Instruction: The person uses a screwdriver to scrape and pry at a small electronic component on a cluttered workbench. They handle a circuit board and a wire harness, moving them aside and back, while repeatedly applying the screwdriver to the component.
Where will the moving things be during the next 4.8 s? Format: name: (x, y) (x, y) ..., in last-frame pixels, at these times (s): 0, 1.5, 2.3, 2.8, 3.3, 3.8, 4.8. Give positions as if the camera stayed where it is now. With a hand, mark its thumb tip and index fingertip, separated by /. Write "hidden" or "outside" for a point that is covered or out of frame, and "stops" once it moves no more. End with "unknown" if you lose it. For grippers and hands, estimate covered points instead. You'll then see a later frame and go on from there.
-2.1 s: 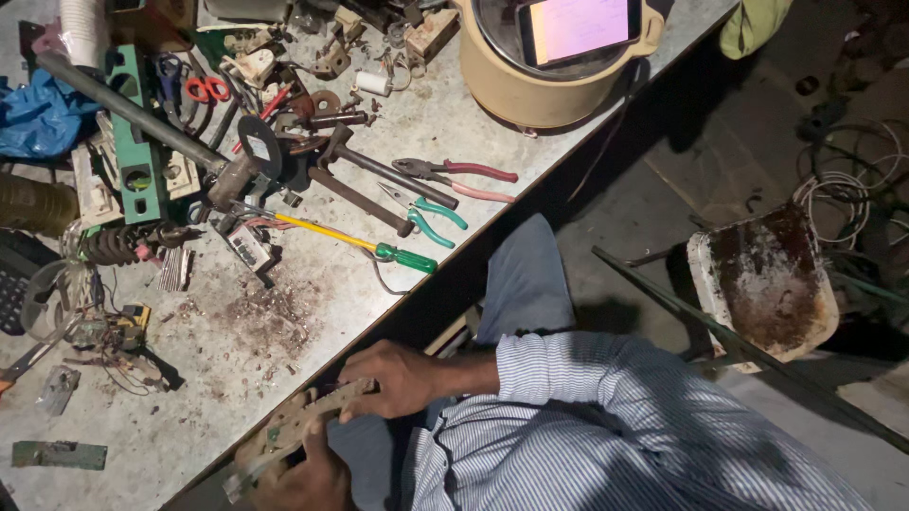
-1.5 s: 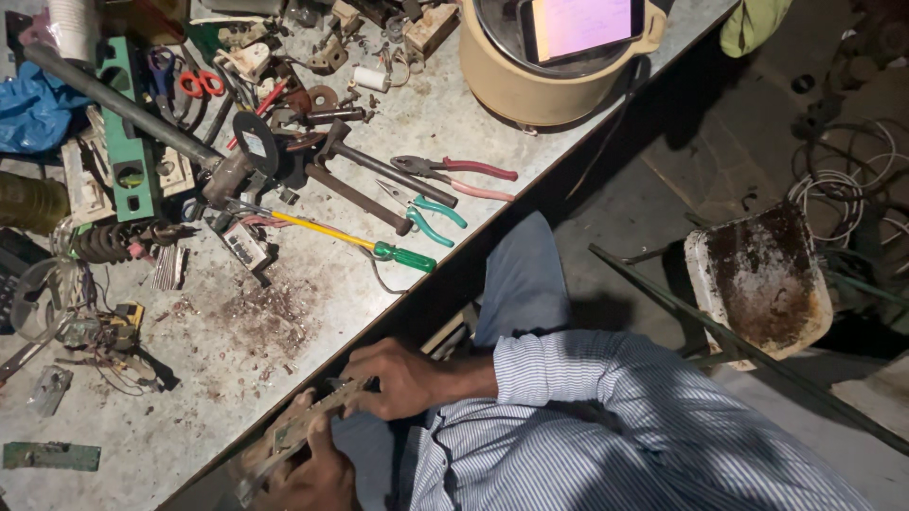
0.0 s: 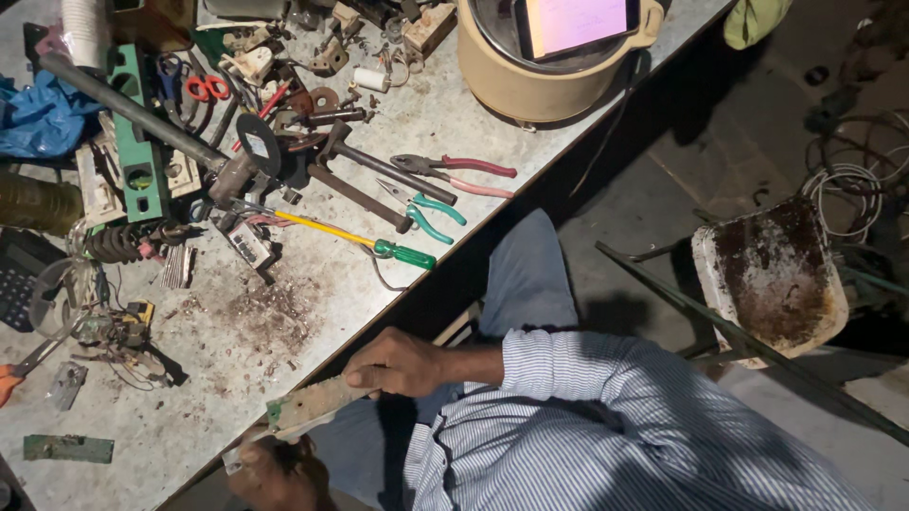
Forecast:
narrow green circuit board with tan back: (318, 402) (322, 388) (275, 387) (278, 384) (272, 406) (310, 393) (250, 420)
bent white plastic strip: (270, 441) (319, 386) (253, 354) (293, 364) (304, 342) (318, 370) (224, 427)
left hand: (240, 444)/(290, 421) (329, 396)/(318, 368) (262, 404)/(296, 347) (260, 406)/(307, 363) (252, 424)/(291, 370) (244, 402)/(265, 355) (233, 423)/(233, 419)
right hand: (352, 379)/(353, 389) (349, 393)/(336, 373) (337, 402)/(316, 376) (367, 394)/(368, 390) (395, 331)/(389, 321) (400, 354)/(403, 364) (394, 270)/(382, 249)

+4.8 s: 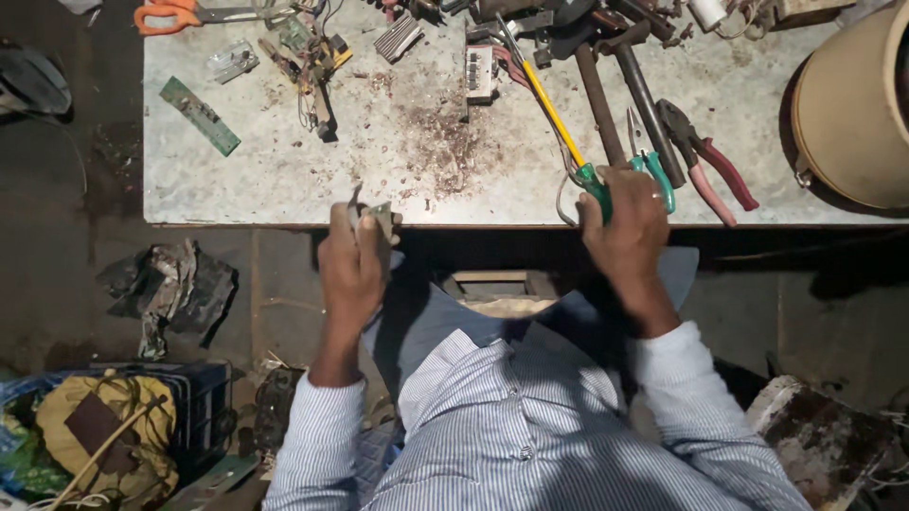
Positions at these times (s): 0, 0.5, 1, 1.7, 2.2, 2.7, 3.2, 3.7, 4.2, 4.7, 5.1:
yellow screwdriver with green handle: (560, 128) (583, 117) (515, 234) (506, 238) (510, 241) (516, 243) (512, 238) (502, 249) (512, 244) stops
narrow green circuit board with tan back: (378, 224) (411, 180) (407, 171) hidden hidden hidden hidden hidden hidden hidden hidden
bent white plastic strip: (355, 213) (392, 169) (343, 233) (340, 230) (344, 231) (347, 228) stops
left hand: (368, 217)/(363, 211) (408, 171)/(397, 168) (413, 169)/(395, 158) (413, 168)/(394, 161) (415, 173)/(399, 162) (419, 174)/(407, 169) stops
right hand: (586, 197)/(601, 171) (613, 190)/(624, 166) (574, 288)/(568, 267) (559, 291)/(555, 267) (566, 293)/(565, 269) (574, 284)/(562, 293) (563, 288)/(562, 281) (558, 297)/(532, 305) (571, 288)/(555, 274) (562, 304)/(553, 283) (583, 284)/(552, 289)

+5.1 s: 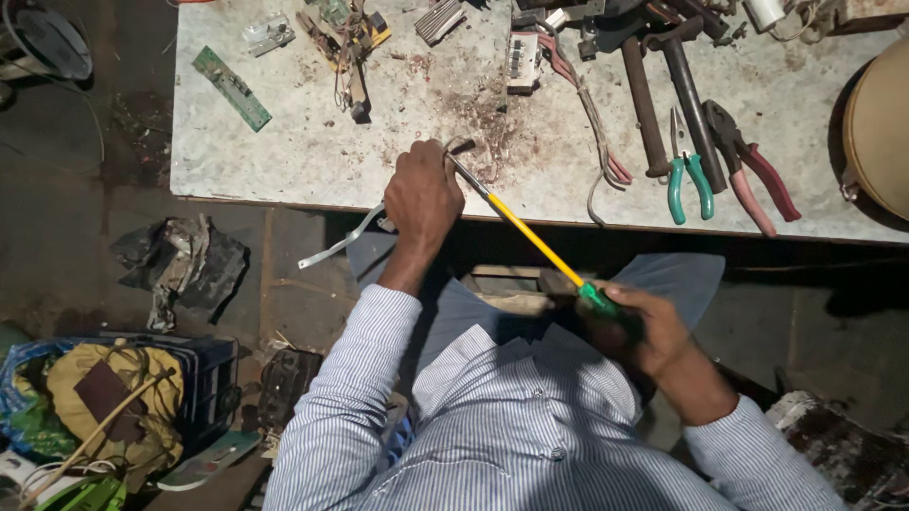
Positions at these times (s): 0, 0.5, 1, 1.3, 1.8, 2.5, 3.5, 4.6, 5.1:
yellow screwdriver with green handle: (537, 241) (544, 235) (529, 248) (535, 239) (525, 246) (525, 248) (526, 246) (518, 248) (525, 233)
right hand: (612, 289)/(579, 292) (596, 295)/(601, 268) (585, 291)/(557, 303) (586, 295)/(591, 286) (570, 298)/(559, 311) (577, 294)/(552, 298) (574, 296)/(563, 309) (558, 313)/(554, 289) (563, 292)/(577, 272)

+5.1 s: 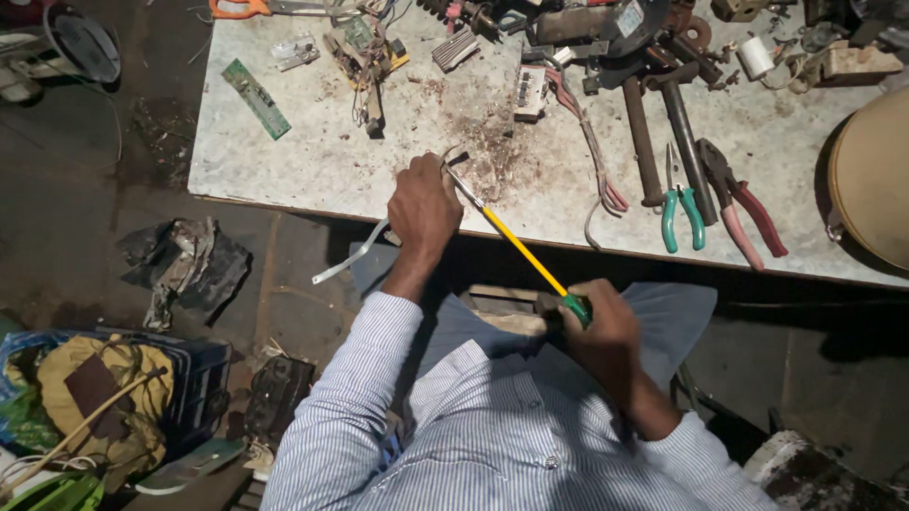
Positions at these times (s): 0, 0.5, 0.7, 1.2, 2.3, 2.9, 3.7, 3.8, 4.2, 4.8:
yellow screwdriver with green handle: (525, 253) (541, 230) (542, 213) (559, 180) (574, 173) (564, 184) (575, 175) stops
narrow green circuit board with tan back: hidden (443, 176) (440, 162) (438, 153) (427, 154) (431, 170) (423, 180) stops
bent white plastic strip: (382, 226) (382, 225) (382, 223) (381, 213) (360, 191) (366, 168) (392, 78) (365, 73) (332, 238) (439, 229)
left hand: (450, 177)/(437, 168) (447, 174)/(433, 160) (449, 166)/(425, 151) (446, 152)/(424, 136) (434, 136)/(422, 126) (440, 137)/(440, 116) (401, 84)/(396, 54) (371, 85)/(371, 63) (272, 189)/(330, 180) (384, 198)/(405, 172)
right hand: (560, 311)/(574, 292) (582, 269)/(594, 254) (578, 253)/(593, 233) (605, 208)/(614, 195) (625, 207)/(625, 190) (613, 218)/(613, 203) (610, 208)/(617, 198) (603, 206)/(610, 195) (533, 250)/(546, 222) (504, 281)/(503, 258)

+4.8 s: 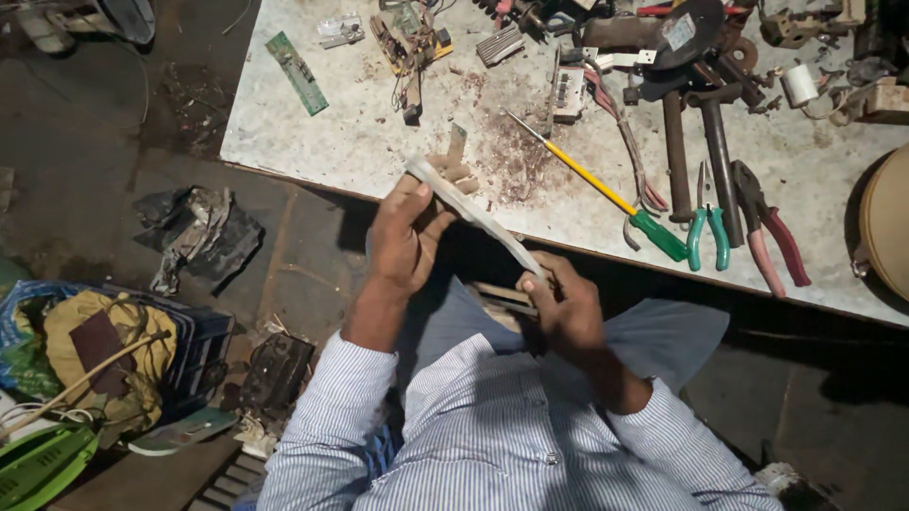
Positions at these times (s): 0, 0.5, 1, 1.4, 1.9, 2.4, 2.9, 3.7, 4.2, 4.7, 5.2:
narrow green circuit board with tan back: (453, 153) (453, 153) (453, 153) (453, 153) (453, 153) (453, 153) (453, 153) (453, 153) (470, 166) (452, 142) (466, 146)
bent white plastic strip: (479, 217) (447, 228) (408, 301) (479, 217) (356, 344) (130, 279) (130, 279) hidden hidden hidden hidden
left hand: (423, 183)/(444, 161) (411, 180)/(405, 180) (383, 290)/(387, 287) (447, 320)/(446, 296) (376, 333)/(387, 332) (240, 293)/(240, 306) (360, 333)/(360, 343) (437, 210)/(416, 181) (476, 191)/(457, 172) (446, 157)/(472, 141) (450, 160)/(489, 147)
right hand: (527, 281)/(528, 258) (528, 290)/(513, 275) (506, 325)/(495, 312) (539, 278)/(527, 264) (440, 348)/(431, 316) (475, 337)/(470, 311) (488, 345)/(483, 316) (574, 284)/(581, 252) (585, 292)/(591, 261) stops

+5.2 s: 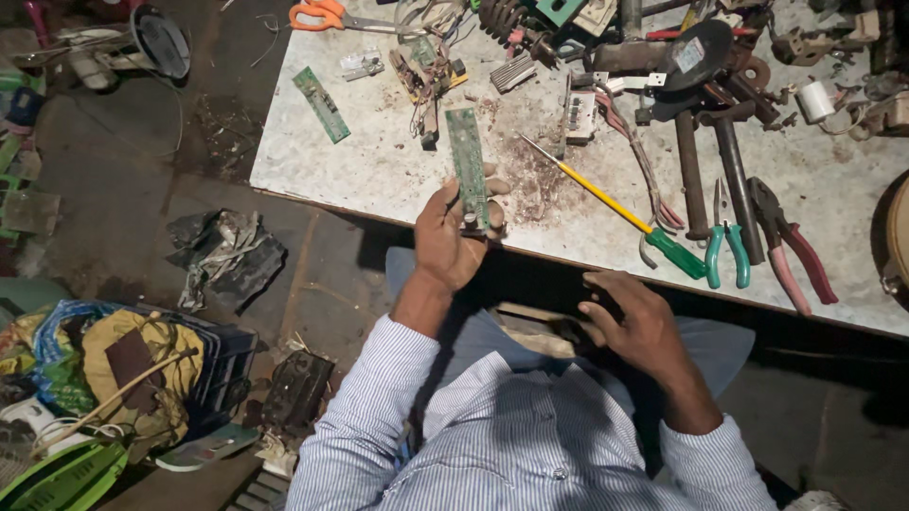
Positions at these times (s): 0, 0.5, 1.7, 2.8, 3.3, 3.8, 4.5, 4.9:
narrow green circuit board with tan back: (467, 168) (510, 210) (308, 97) (328, 108) stops
circuit module with white block and wire harness: (579, 115) (579, 115) (579, 115) (577, 112) (561, 108) (563, 117) (547, 147) (554, 165)
left hand: (451, 181)/(490, 168) (541, 247)/(531, 224) (336, 109)/(288, 93) (599, 132)/(561, 104) (588, 127)/(552, 81) (583, 130)/(576, 90) (564, 172)/(567, 122) (561, 191)/(563, 136)
right hand: (583, 309)/(591, 276) (538, 283)/(550, 248) (585, 230)/(602, 215) (589, 234)/(607, 215) (598, 227)/(622, 202) (603, 226)/(615, 207) (599, 223)/(621, 200) (617, 217)/(637, 192)

